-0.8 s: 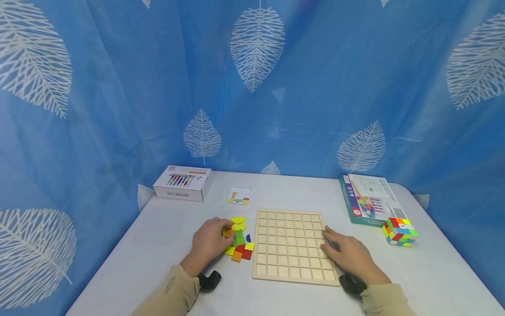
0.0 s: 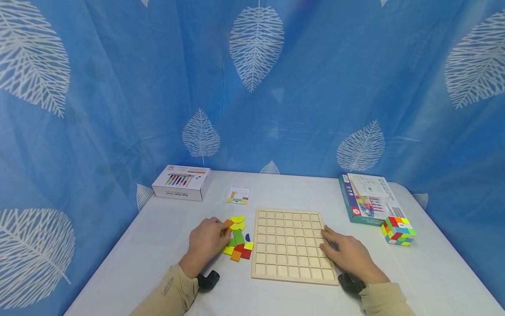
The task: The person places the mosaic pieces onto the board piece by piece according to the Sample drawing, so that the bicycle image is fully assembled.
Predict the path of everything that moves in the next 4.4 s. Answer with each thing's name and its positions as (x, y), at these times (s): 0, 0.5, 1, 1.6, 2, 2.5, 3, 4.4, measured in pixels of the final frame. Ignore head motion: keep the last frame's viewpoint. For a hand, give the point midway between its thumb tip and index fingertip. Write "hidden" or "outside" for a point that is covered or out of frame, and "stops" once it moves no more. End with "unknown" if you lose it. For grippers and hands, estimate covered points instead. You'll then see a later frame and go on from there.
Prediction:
orange square mosaic piece: (225, 227) (232, 227) (259, 236) (271, 228) stops
left hand: (229, 233) (235, 230) (260, 239) (273, 232) (274, 233) (274, 236) (273, 236) (245, 227)

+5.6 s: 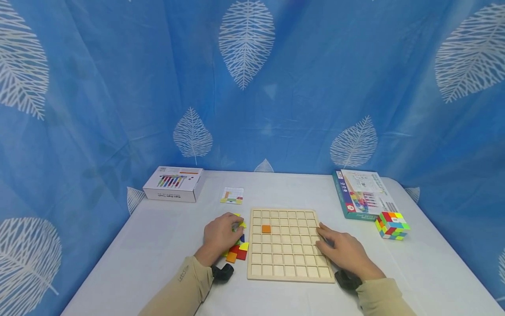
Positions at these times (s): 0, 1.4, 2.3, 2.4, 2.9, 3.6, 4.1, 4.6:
yellow quarter-circle mosaic piece: (241, 225) (253, 222) (275, 230) stops
left hand: (244, 226) (252, 225) (275, 232) (275, 233) (276, 236) (277, 237) (278, 238) (275, 243)

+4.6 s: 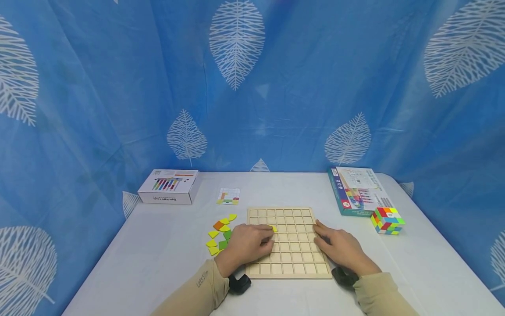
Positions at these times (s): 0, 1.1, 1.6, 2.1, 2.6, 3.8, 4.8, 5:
orange square mosaic piece: (219, 226) (219, 226) (219, 226) (218, 225) (206, 229) (216, 226) (265, 240) (265, 240)
left hand: (271, 242) (207, 231) (209, 235) (217, 233) (204, 233) (216, 233) (266, 244) (265, 243)

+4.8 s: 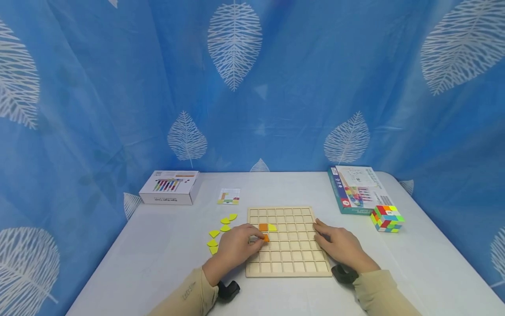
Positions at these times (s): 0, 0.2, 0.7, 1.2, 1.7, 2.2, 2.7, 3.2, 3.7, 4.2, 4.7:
left hand: (266, 243) (265, 242) (266, 241) (266, 246) (266, 245) (264, 241) (236, 224) (230, 253) (232, 262) stops

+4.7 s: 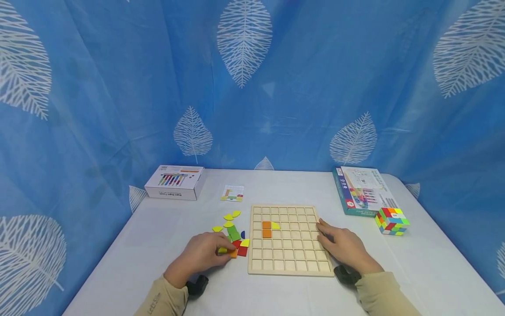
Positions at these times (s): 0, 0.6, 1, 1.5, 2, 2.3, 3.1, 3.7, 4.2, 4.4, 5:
orange square mosaic piece: (234, 254) (237, 251) (242, 252) (252, 249) (264, 248) (268, 250) (268, 246) stops
left hand: (235, 256) (237, 255) (242, 256) (254, 252) (266, 254) (270, 254) (270, 257) (269, 255) (268, 254) (268, 256) (221, 225)

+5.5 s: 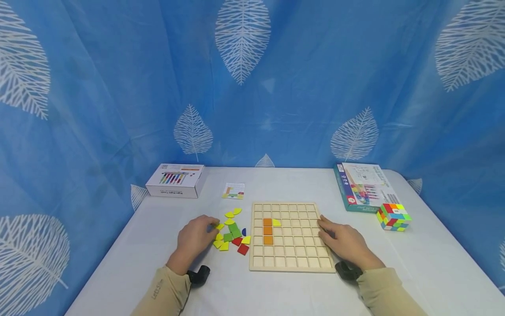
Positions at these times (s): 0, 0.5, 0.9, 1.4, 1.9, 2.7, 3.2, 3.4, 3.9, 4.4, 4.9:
yellow quarter-circle mosaic piece: (220, 226) (220, 226) (219, 227) (218, 226) (219, 226) (243, 238) (256, 252) stops
left hand: (218, 230) (221, 230) (220, 231) (219, 231) (220, 230) (244, 243) (257, 256) stops

